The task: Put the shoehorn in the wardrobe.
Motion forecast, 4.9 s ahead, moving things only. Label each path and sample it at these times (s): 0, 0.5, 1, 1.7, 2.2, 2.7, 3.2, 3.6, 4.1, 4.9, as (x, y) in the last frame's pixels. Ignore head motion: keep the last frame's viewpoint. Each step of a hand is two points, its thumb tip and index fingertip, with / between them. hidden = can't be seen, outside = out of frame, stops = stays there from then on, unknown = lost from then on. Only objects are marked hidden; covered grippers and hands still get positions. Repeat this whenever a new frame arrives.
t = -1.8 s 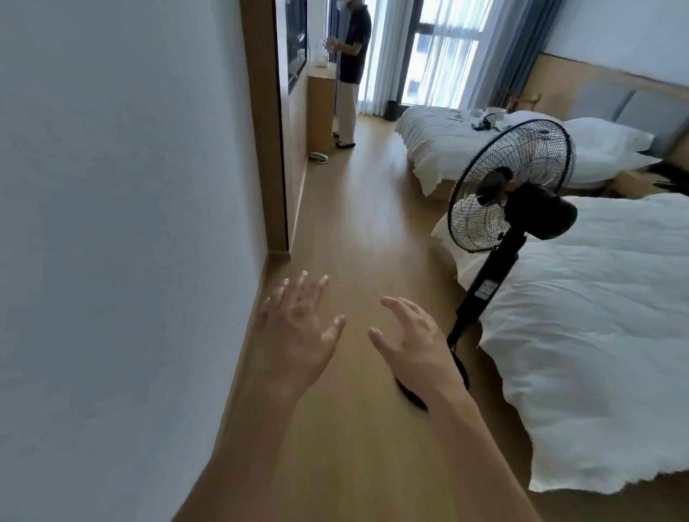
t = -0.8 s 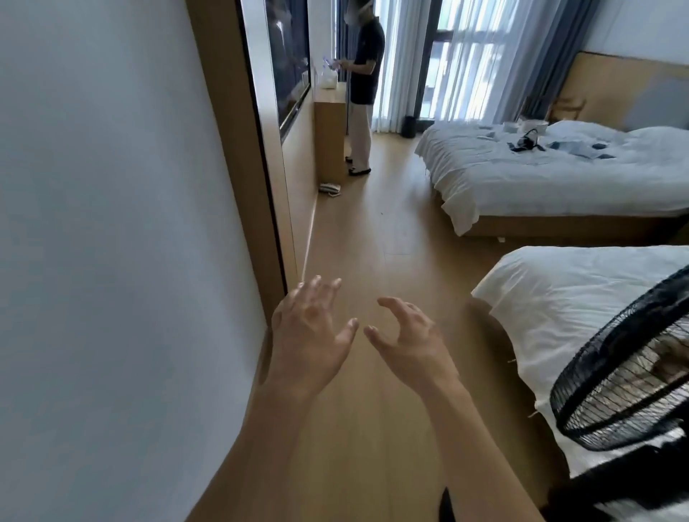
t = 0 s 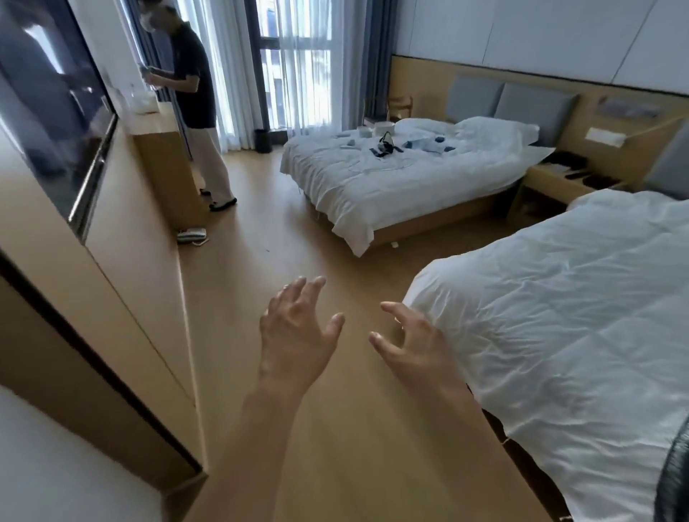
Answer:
left hand: (340, 313)/(321, 277) (339, 232)/(327, 210) (363, 177)/(353, 162) (398, 136)/(398, 126) (436, 131)/(438, 123) (484, 124)/(487, 118) (519, 116)/(524, 110) (536, 120)/(541, 115) (575, 117)/(578, 113) (594, 132)/(595, 129)
right hand: (367, 331)/(379, 299) (349, 240)/(357, 226) (364, 184)/(368, 175) (400, 148)/(410, 146) (438, 137)/(447, 135) (484, 130)/(494, 128) (520, 120)/(530, 119) (538, 124)/(548, 124) (577, 120)/(586, 120) (599, 136)/(604, 137)

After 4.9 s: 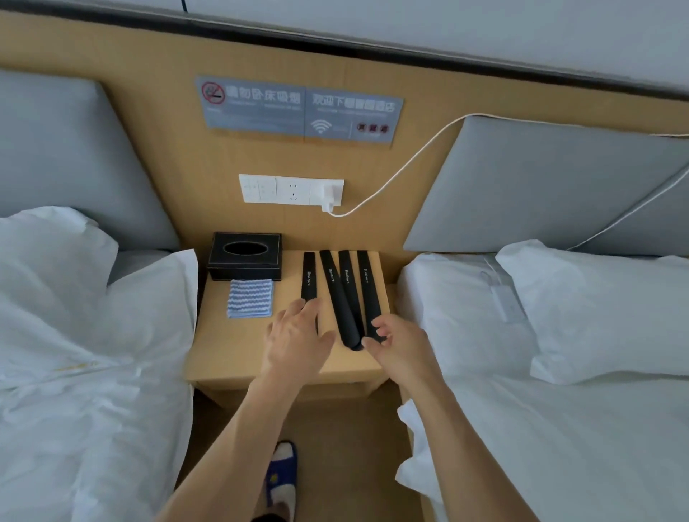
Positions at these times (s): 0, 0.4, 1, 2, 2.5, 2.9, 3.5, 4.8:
black shoehorn: (309, 292) (309, 292) (308, 297) (288, 289) (303, 146) outside outside hidden
black shoehorn: (339, 298) (339, 298) (336, 293) (325, 289) (341, 154) outside hidden hidden
left hand: (333, 329)/(319, 295) (307, 318)/(294, 300) (309, 321)/(294, 317) (284, 320)/(278, 315) (276, 204)/(275, 196) (356, 42)/(362, 12) outside unknown
right hand: (363, 337)/(370, 318) (344, 325)/(352, 316) (342, 317)/(352, 306) (333, 323)/(335, 315) (332, 219)/(335, 208) (462, 99)/(469, 79) unknown

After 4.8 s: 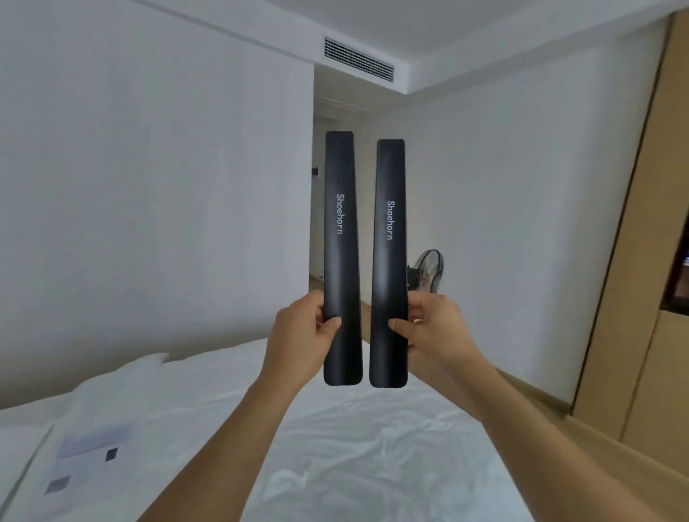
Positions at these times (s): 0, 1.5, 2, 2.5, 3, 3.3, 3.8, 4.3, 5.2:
black shoehorn: (341, 258) (638, 276) (627, 269) (649, 260) (630, 255) (606, 246) (566, 243) (530, 236) (472, 227)
black shoehorn: (390, 263) (678, 286) (663, 278) (673, 267) (654, 263) (626, 252) (584, 244) (541, 236) (480, 229)
left hand: (333, 317)/(332, 314) (627, 313)/(622, 313) (618, 298)/(613, 298) (641, 286)/(638, 286) (625, 277)/(624, 277) (603, 267)/(603, 266) (565, 260)/(565, 259) (532, 251)/(530, 249) (474, 238)/(472, 237)
right hand: (393, 324)/(386, 308) (680, 329)/(674, 319) (660, 310)/(657, 302) (673, 295)/(669, 289) (653, 286)/(652, 280) (629, 272)/(625, 268) (585, 262)/(584, 257) (542, 251)/(544, 246) (483, 240)/(480, 237)

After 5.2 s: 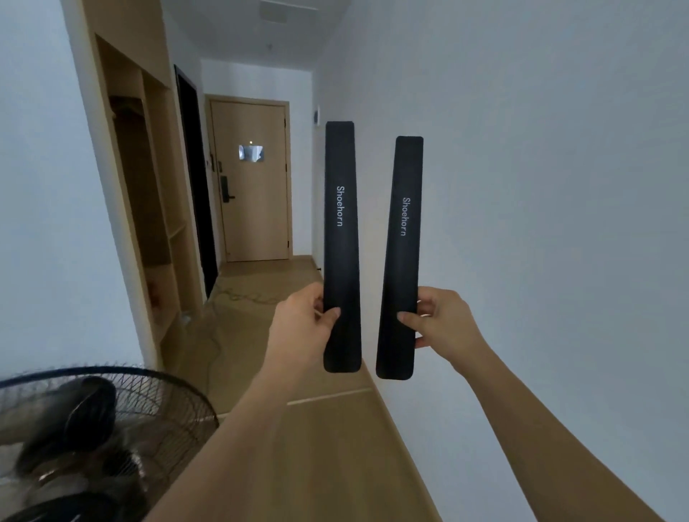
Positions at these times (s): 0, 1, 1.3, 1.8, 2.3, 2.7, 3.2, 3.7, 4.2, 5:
black shoehorn: (341, 246) (327, 200) (310, 199) (288, 189) (272, 185) (255, 185) (231, 175) (208, 174) (179, 174) (116, 166)
black shoehorn: (402, 257) (351, 204) (330, 200) (304, 189) (283, 185) (266, 185) (242, 177) (218, 176) (185, 176) (126, 169)
left hand: (336, 308)/(335, 300) (326, 228)/(325, 223) (309, 222)/(309, 219) (288, 207)/(288, 205) (272, 199)/(272, 198) (255, 198)/(255, 196) (231, 187)/(232, 186) (210, 186)/(212, 184) (182, 186)/(183, 185) (121, 180)/(122, 178)
right hand: (401, 314)/(396, 297) (351, 232)/(347, 225) (331, 224)/(328, 219) (306, 209)/(304, 205) (284, 202)/(282, 197) (267, 200)/(265, 196) (244, 191)/(242, 187) (219, 188)/(218, 186) (188, 188)/(186, 185) (128, 181)/(130, 177)

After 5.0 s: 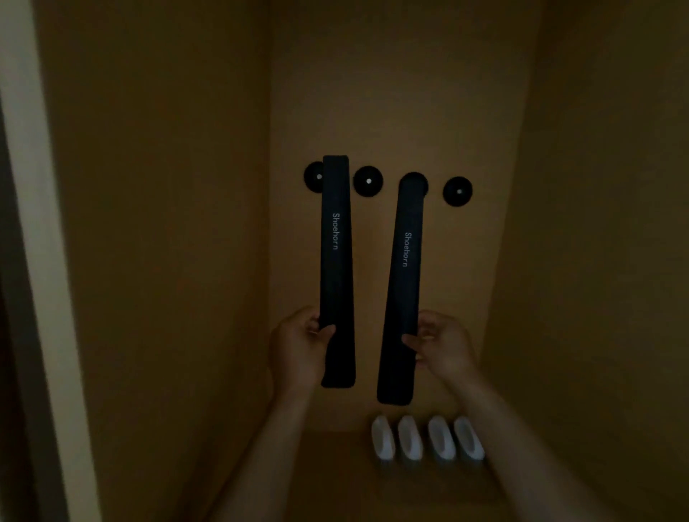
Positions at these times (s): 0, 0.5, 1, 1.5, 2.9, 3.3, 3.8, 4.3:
black shoehorn: (337, 270) (327, 254) (321, 201) stops
black shoehorn: (403, 290) (374, 265) (380, 242) (378, 234) (368, 211) stops
left hand: (331, 327)/(333, 325) (302, 301)/(311, 307) (305, 244)/(315, 245) (305, 243)/(312, 243) (305, 245)/(308, 244) (305, 247)/(305, 249) (305, 246)/(308, 247) (332, 221)/(320, 206)
right hand: (403, 340)/(402, 327) (374, 308)/(370, 297) (378, 281)/(375, 268) (378, 271)/(376, 259) (371, 249)/(374, 251) (371, 250)/(375, 252) (381, 245)/(386, 248) (401, 253)/(407, 250)

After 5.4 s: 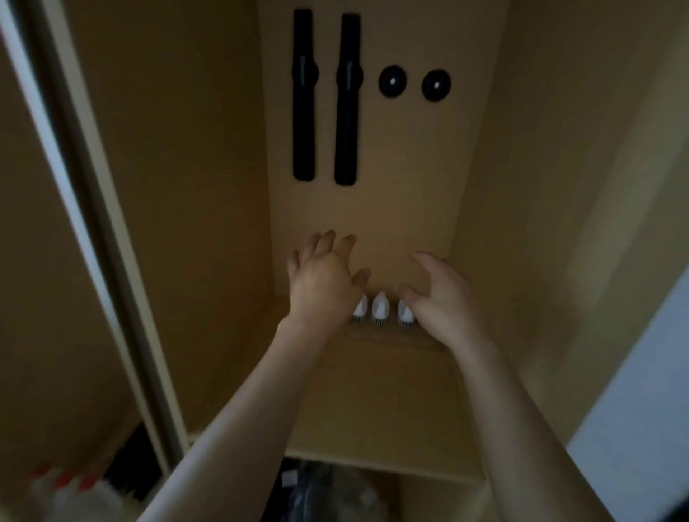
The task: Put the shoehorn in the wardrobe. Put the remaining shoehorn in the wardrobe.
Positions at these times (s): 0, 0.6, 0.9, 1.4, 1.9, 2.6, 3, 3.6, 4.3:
left hand: (366, 265)/(351, 230) (148, 462)/(123, 400) outside unknown
right hand: (398, 279)/(409, 249) (193, 444)/(216, 384) outside unknown

